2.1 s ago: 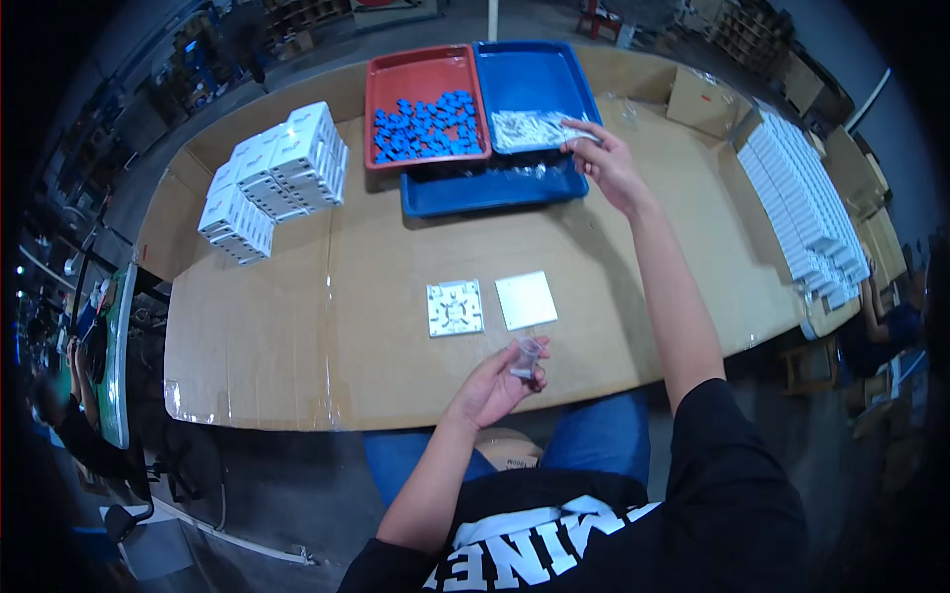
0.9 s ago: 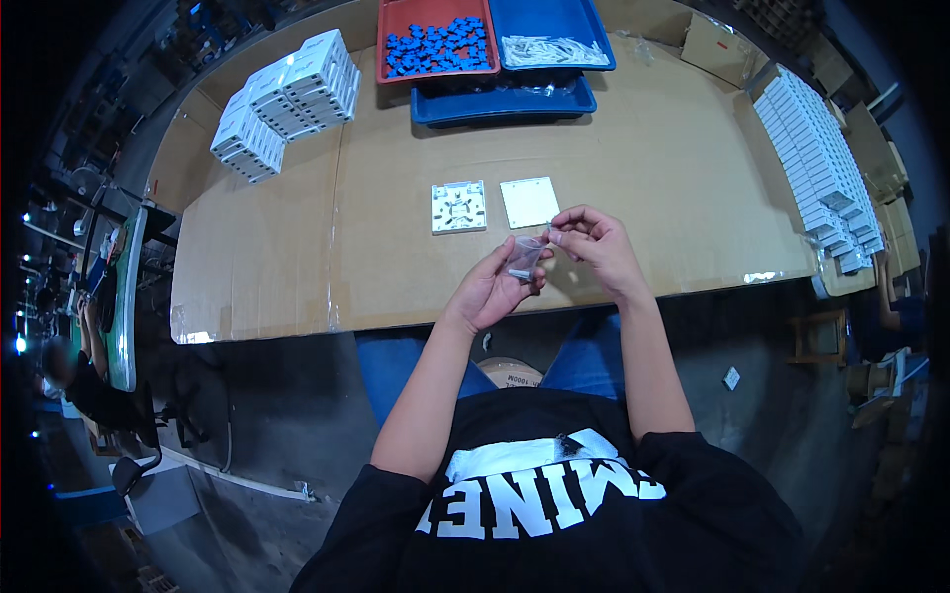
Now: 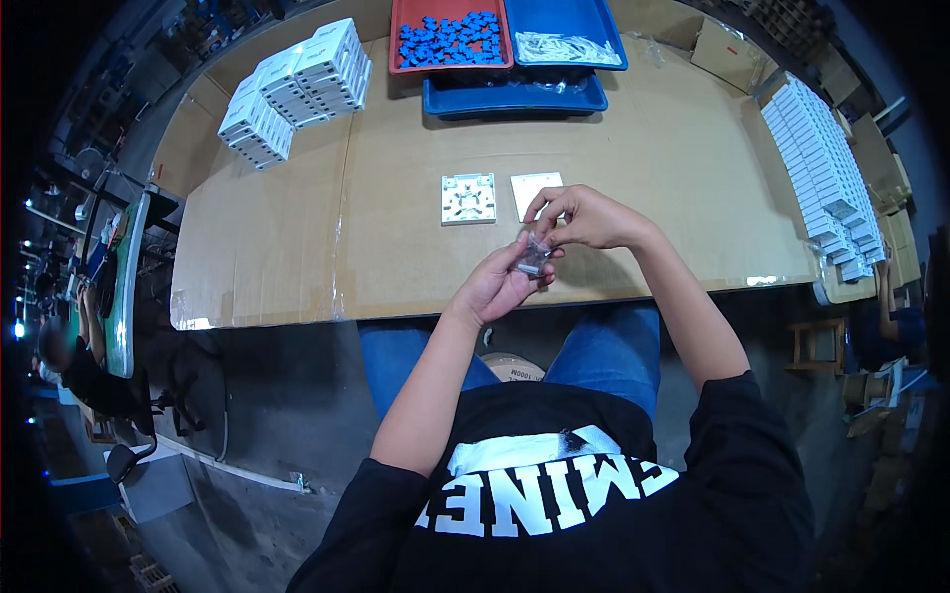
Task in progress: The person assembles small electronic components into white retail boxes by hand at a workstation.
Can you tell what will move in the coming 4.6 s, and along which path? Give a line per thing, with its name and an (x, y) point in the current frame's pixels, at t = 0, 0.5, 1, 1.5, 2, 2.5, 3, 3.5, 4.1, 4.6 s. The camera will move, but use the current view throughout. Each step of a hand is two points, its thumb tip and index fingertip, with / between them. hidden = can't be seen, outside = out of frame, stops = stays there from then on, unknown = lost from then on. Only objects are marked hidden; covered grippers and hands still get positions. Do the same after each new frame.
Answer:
white plastic wall plug: hidden hidden hidden hidden (593, 49) (601, 12) (613, 86) (553, 228) (536, 247) hidden
right hand: (547, 243)/(541, 241) (530, 242)/(528, 251) (524, 262)/(524, 267) (582, 93)/(575, 94) (597, 52)/(594, 47) (606, 14)/(601, 16) (626, 92)/(616, 87) (568, 233)/(563, 225) (549, 245)/(542, 241) (532, 240)/(523, 246)

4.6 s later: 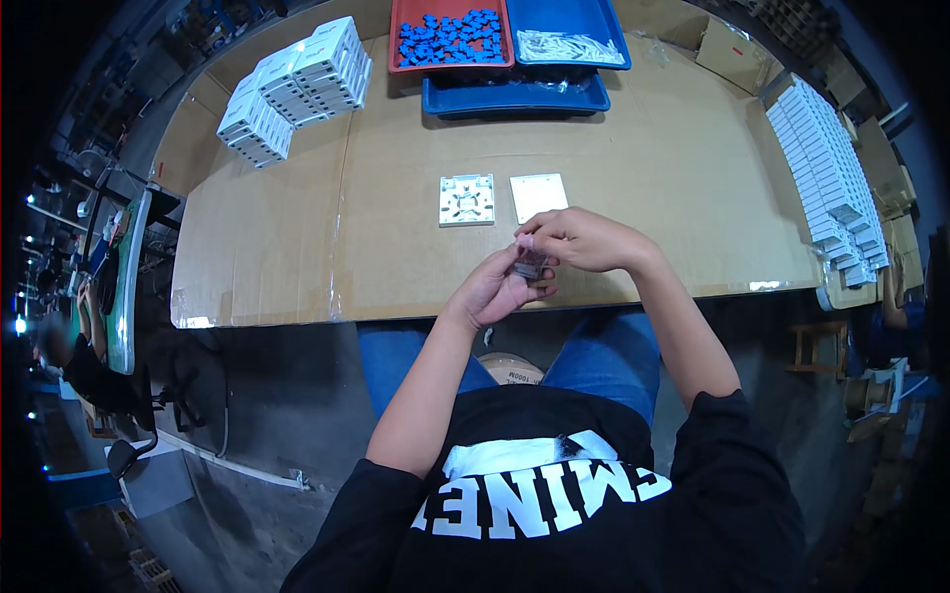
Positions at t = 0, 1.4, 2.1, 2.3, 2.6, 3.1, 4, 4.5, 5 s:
small clear zip bag: (528, 264) (517, 271) (515, 241) (521, 241) (537, 256) (552, 292) (562, 308) (549, 296) (550, 285)
thin clear splice sleeve: hidden hidden (560, 29) (568, 119) (561, 216) (564, 280) (569, 296) hidden hidden
left hand: (516, 239)/(546, 244) (485, 258)/(536, 249) (494, 222)/(536, 217) (500, 221)/(541, 216) (513, 235)/(560, 231) (535, 264)/(574, 273) (548, 280)/(583, 288) (531, 270)/(569, 274) (551, 280)/(555, 265)
right hand: (531, 243)/(522, 248) (552, 50)/(545, 44) (557, 18)/(559, 16) (580, 99)/(578, 93) (591, 208)/(591, 197) (581, 270)/(577, 262) (584, 294)/(581, 287) (565, 293)/(550, 287) (560, 274)/(550, 265)

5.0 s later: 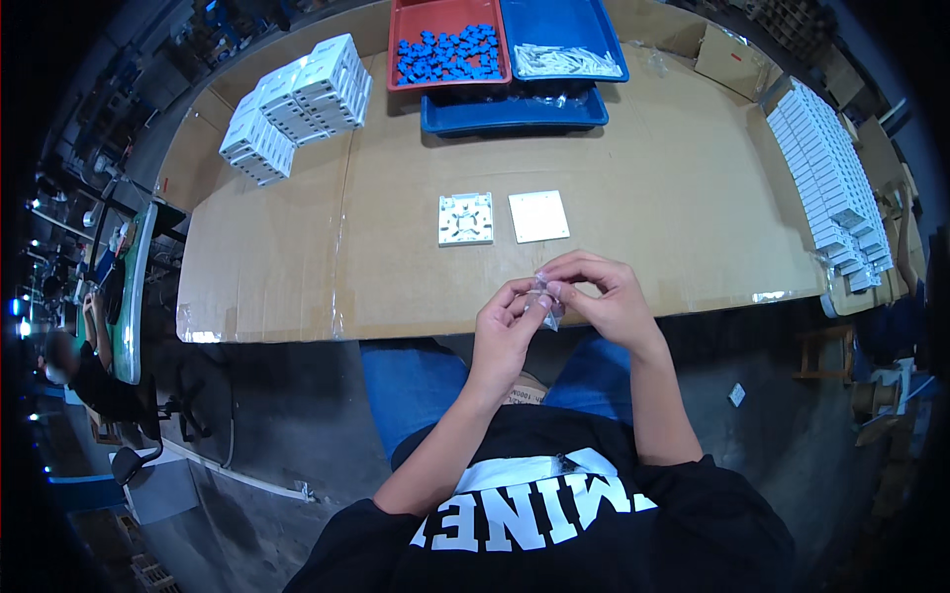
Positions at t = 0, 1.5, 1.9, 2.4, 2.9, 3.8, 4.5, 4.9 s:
small clear zip bag: (546, 304) (528, 291) (531, 293) (530, 304) (538, 297) (534, 302) (535, 317) (537, 306)
left hand: (547, 298)/(552, 283) (503, 279)/(513, 277) (510, 282)/(514, 281) (509, 288)/(511, 284) (527, 291)/(523, 283) (525, 290)/(525, 282) (513, 294)/(528, 296) (517, 291)/(530, 291)

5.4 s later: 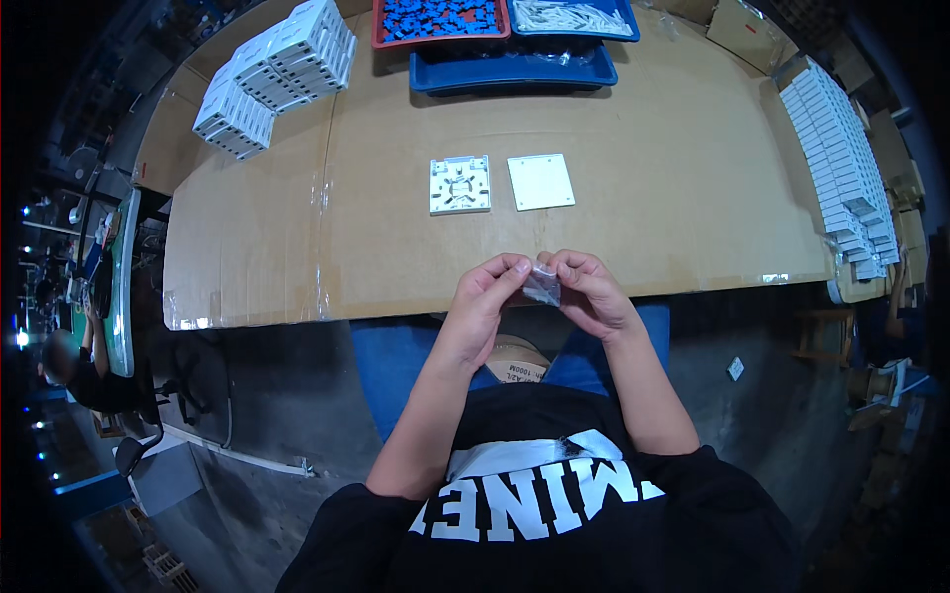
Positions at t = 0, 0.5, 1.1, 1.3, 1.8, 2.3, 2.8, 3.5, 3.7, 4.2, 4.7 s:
small clear zip bag: (542, 285) (537, 285) (541, 282) (536, 283) (534, 253) (536, 261) (535, 257) (528, 260) (522, 260) (529, 260) (511, 255)
left hand: (521, 264)/(534, 268) (524, 261)/(527, 261) (522, 264)/(533, 265) (502, 255)/(528, 267) (508, 260)/(509, 251) (519, 265)/(515, 253) (518, 264)/(520, 256) (518, 266)/(517, 256) (513, 262)/(507, 246) (522, 269)/(519, 246) (512, 264)/(509, 239)
right hand: (562, 267)/(549, 272) (555, 272)/(546, 274) (562, 270)/(556, 277) (557, 275)/(556, 275) (555, 263)/(546, 232) (542, 266)/(541, 254) (541, 264)/(539, 250) (540, 265)/(535, 247) (540, 263)/(535, 247) (540, 268)/(536, 247) (540, 260)/(539, 231)

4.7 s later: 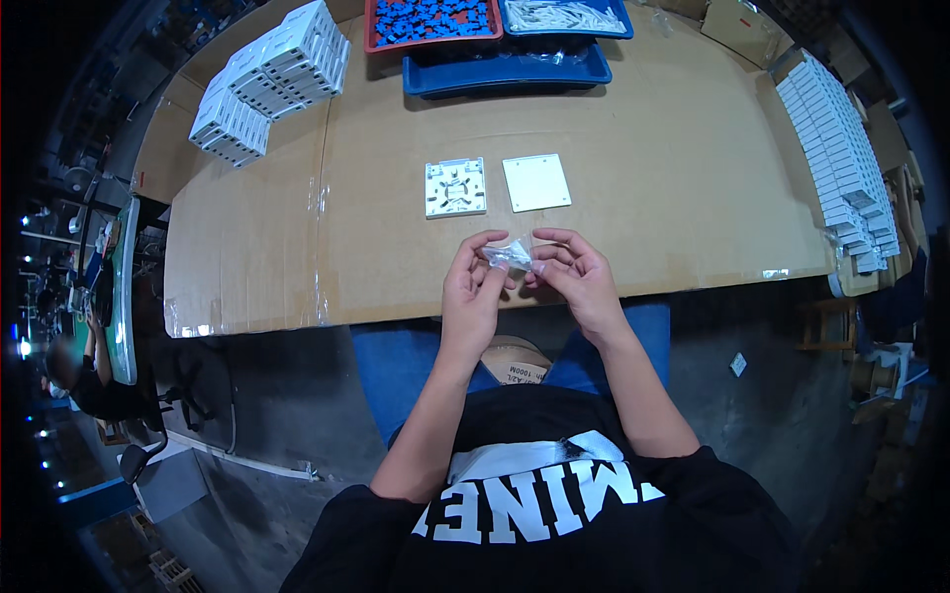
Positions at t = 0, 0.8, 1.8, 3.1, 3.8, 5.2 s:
small clear zip bag: (509, 256) (514, 262) (514, 257) (502, 263) (458, 196) (460, 194)
left hand: (509, 265)/(506, 241) (519, 273)/(508, 239) (511, 267)/(514, 243) (490, 273)/(496, 248) (440, 194)/(440, 188) (455, 225)/(445, 185)
right hand: (538, 261)/(536, 232) (538, 261)/(541, 242) (536, 265)/(526, 251) (526, 263)/(515, 247) (479, 187)/(475, 176) (488, 161)/(476, 156)

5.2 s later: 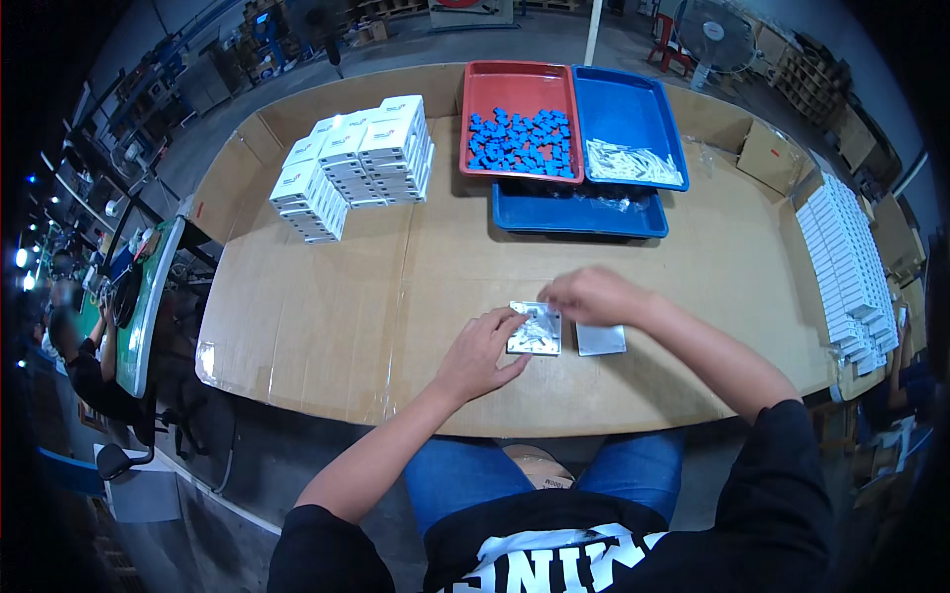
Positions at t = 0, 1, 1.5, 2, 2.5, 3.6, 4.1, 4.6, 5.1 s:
small clear zip bag: (533, 332) (533, 332) (532, 329) (540, 327) (545, 368) hidden hidden hidden (539, 353)
white square plastic box base: (534, 328) (534, 328) (534, 326) (542, 326) (547, 364) (542, 364) (541, 363) (541, 361) (539, 349)
blue plastic connector: hidden (517, 104) (612, 170) (610, 315) (566, 346) (529, 346) (530, 344) (530, 343) (537, 325)
left hand: (525, 357)/(521, 321) (527, 358)/(518, 309) (521, 354)/(515, 306) (526, 350)/(516, 297) (540, 391)/(518, 332) (539, 393)/(521, 331) (538, 395)/(523, 333) (536, 393)/(524, 332) (526, 378)/(502, 327)
right hand: (560, 304)/(550, 298) (521, 110)/(519, 101) (612, 186)/(632, 186) (610, 321)/(613, 302) (566, 359)/(570, 335) (538, 358)/(534, 341) (537, 365)/(535, 344) (527, 380)/(534, 343) (598, 332)/(598, 304)

